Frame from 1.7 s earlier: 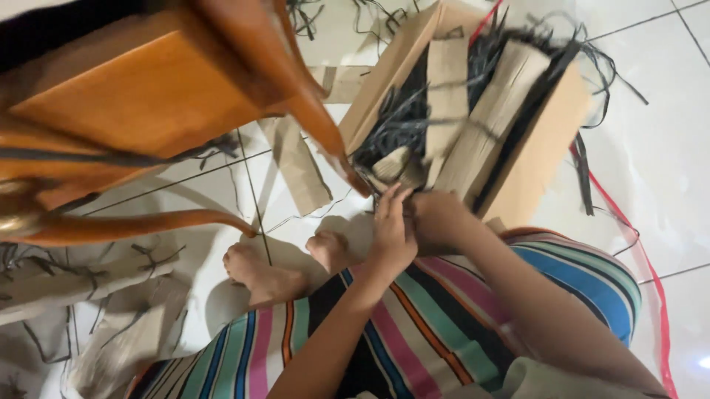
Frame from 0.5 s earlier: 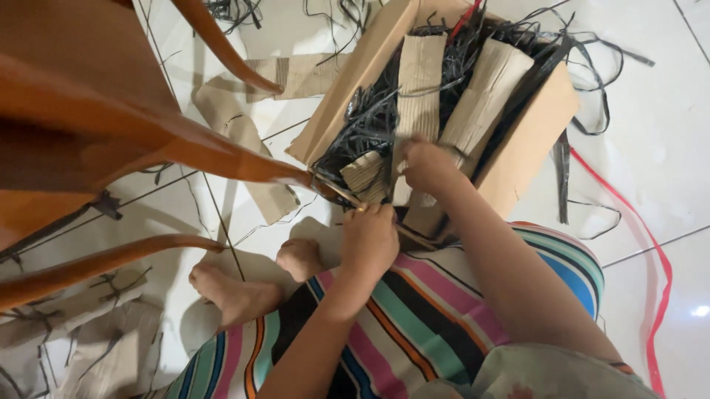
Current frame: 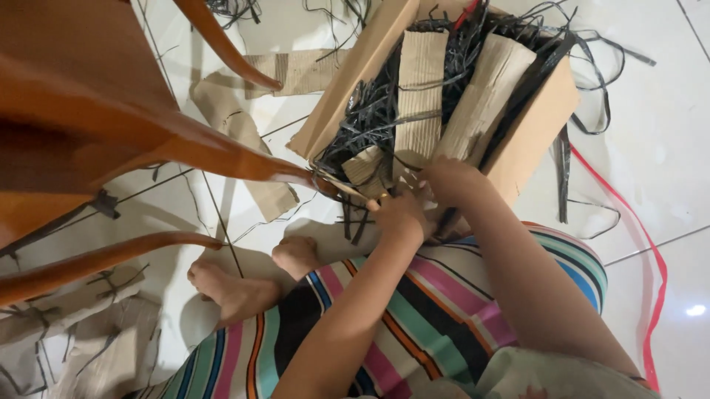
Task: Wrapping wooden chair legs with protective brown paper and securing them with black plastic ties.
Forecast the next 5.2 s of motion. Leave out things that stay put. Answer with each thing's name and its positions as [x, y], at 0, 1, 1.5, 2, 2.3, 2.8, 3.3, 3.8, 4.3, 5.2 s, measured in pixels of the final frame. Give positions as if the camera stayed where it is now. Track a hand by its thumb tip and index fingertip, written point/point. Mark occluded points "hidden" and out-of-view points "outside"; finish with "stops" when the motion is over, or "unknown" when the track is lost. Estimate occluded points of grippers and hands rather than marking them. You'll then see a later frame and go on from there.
wide brown cardboard wrapping sheet: [479, 106] [272, 229] [28, 313] outside outside [3, 261] [31, 275] [42, 328] [103, 299] [67, 314]
black plastic tie: hidden hidden hidden [35, 300] [28, 282] [20, 255] [72, 273] [67, 314] [90, 289] [84, 288]
left hand: [445, 218]/[410, 206] [244, 225]/[197, 183] [84, 344]/outside outside outside [51, 251]/[35, 235] [77, 266]/[57, 250] [83, 308]/[68, 287] [88, 284]/[101, 263] [51, 294]/[58, 264]
right hand: [438, 189]/[424, 183] [340, 207]/[353, 222] [135, 291]/[164, 309] [37, 314]/outside [21, 288]/outside [5, 266]/outside [31, 283]/[13, 259] [40, 339]/[40, 324] [96, 295]/[59, 285] [69, 321]/[49, 282]

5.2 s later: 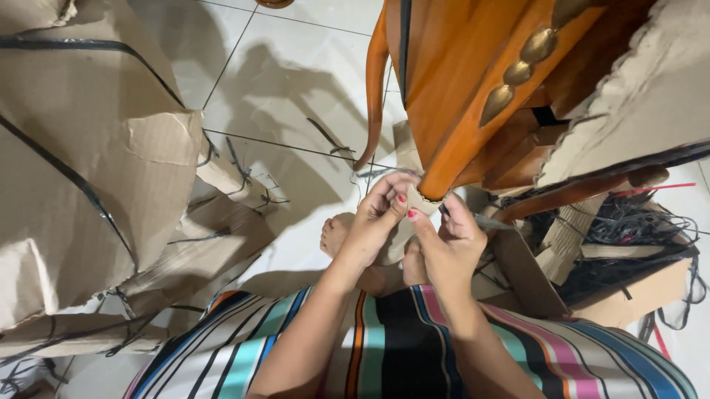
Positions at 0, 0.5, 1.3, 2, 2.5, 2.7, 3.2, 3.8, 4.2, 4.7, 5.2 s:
wide brown cardboard wrapping sheet: [416, 213] [415, 208] [427, 205] [426, 204] [430, 207] [432, 208] [432, 204] [422, 196] stops
black plastic tie: [449, 207] [382, 198] [425, 233] [460, 224] [470, 234] [468, 250] [467, 235] [417, 234] [416, 245] [418, 231] [409, 239]
left hand: [406, 193]/[413, 179] [404, 193]/[406, 188] [410, 254]/[426, 267] [419, 226]/[427, 217] [436, 239]/[440, 229] [438, 237]/[445, 228] [433, 235]/[447, 221] [422, 231]/[428, 216] [419, 234]/[426, 230] [412, 237]/[413, 238] [415, 234]/[413, 241]
right hand: [407, 217]/[429, 188] [403, 213]/[420, 192] [406, 196]/[422, 198] [433, 214]/[420, 205] [450, 239]/[451, 223] [453, 250]/[455, 232] [446, 261]/[454, 251] [436, 234]/[435, 226] [427, 223]/[433, 216] [423, 238]/[423, 216] [437, 221]/[421, 220]

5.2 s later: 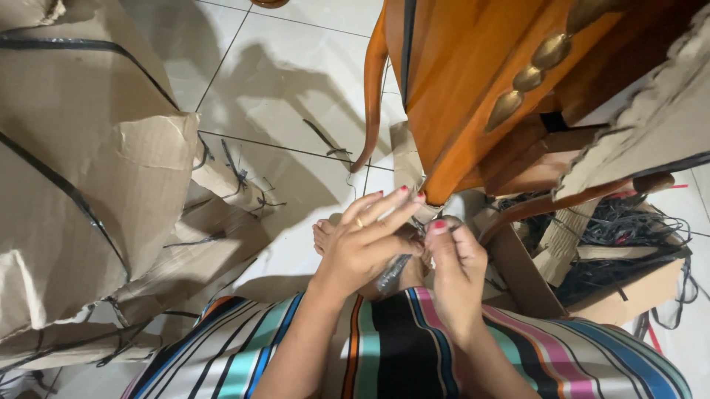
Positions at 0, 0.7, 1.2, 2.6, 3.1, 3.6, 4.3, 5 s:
black plastic tie: [408, 249] [416, 220] [424, 207] [445, 219] [417, 196] [397, 193] [408, 195] [418, 212]
left hand: [414, 244]/[412, 252] [404, 208]/[403, 211] [408, 202]/[402, 204] [427, 211]/[425, 219] [422, 217]/[426, 221] [408, 210]/[411, 210] [402, 210]/[407, 179] [408, 212]/[414, 210]
right hand: [436, 231]/[420, 230] [448, 246]/[424, 261] [456, 230]/[450, 240] [434, 252]/[432, 246] [431, 226]/[428, 219] [423, 212]/[422, 215] [423, 212]/[420, 205] [432, 215]/[426, 222]

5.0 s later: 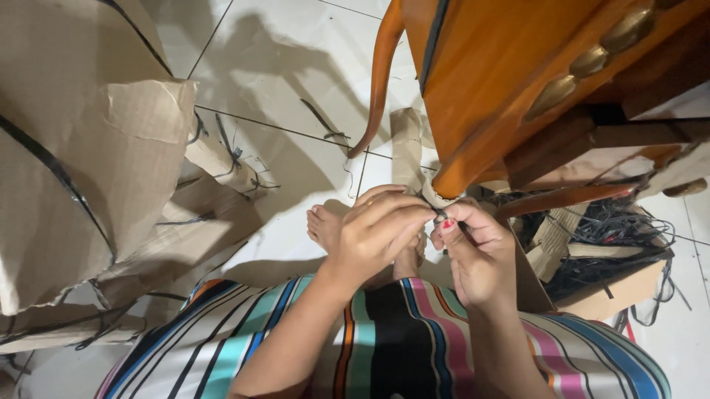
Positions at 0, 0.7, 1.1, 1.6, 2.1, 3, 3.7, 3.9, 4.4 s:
wide brown cardboard wrapping sheet: [434, 197] [434, 197] [434, 197] [434, 197] [434, 197] [413, 212] [383, 232] stops
black plastic tie: [439, 216] [422, 210] [424, 211] [422, 201] [412, 201] stops
left hand: [426, 214]/[432, 212] [422, 219]/[417, 220] [407, 224]/[402, 227] [397, 200]/[394, 212] [384, 235]/[381, 201] [394, 197]/[393, 196] [380, 242]/[339, 232] [413, 301]/[393, 279] [495, 343]/[468, 319]
right hand: [444, 217]/[437, 224] [428, 225]/[430, 216] [434, 220]/[435, 214] [466, 213]/[457, 216] [437, 235]/[457, 215] [389, 217]/[403, 215] [377, 239]/[389, 235] [415, 290]/[418, 288] [466, 336]/[469, 323]

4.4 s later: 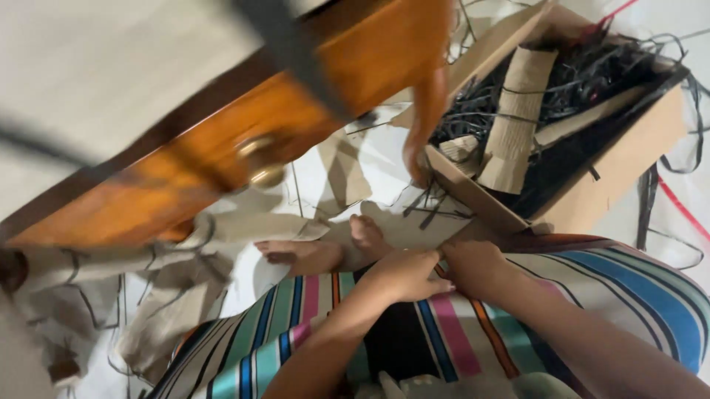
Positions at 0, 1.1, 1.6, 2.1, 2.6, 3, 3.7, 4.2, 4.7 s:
long corrugated cardboard strip: [517, 116] [517, 139] [529, 144] [618, 149] [550, 118] stops
black plastic tie strands: hidden hidden hidden hidden [473, 201] [455, 220] [412, 262] [315, 311] [300, 260]
left hand: [451, 284]/[432, 263] [480, 232]/[497, 213] [495, 270]/[490, 251] [496, 245]/[492, 226] [493, 236]/[473, 190] [465, 217]/[463, 197] [358, 278]/[371, 266] [258, 337]/[273, 327] [248, 272]/[258, 260]
right hand: [448, 276]/[452, 259] [494, 236]/[500, 216] [470, 214]/[466, 199] [513, 204]/[519, 201] [474, 207]/[480, 204] [456, 222]/[464, 228] [462, 171]/[460, 217] [332, 225]/[330, 258] [313, 187]/[304, 207]

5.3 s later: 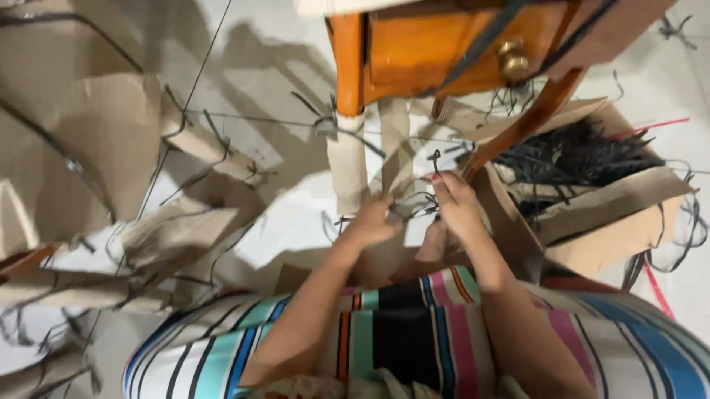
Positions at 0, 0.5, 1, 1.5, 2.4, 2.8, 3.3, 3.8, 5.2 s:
black plastic tie strands: [414, 204] [412, 196] [394, 187] [370, 180] [323, 159] [355, 164] [366, 165] [362, 161] [340, 156]
left hand: [402, 226]/[396, 203] [383, 228]/[373, 214] [362, 157]/[355, 150] [358, 141]/[359, 131] [353, 129]/[349, 122] [341, 167]/[350, 158] [355, 156]/[360, 155] [353, 167]/[360, 159] [336, 145]/[344, 147]
right hand: [435, 178]/[427, 180] [451, 161]/[448, 154] [414, 139]/[407, 129] [392, 137]/[392, 127] [366, 151]/[376, 128] [381, 158]/[393, 142] [380, 181]/[378, 175] [351, 180]/[342, 169] [358, 161]/[355, 160]

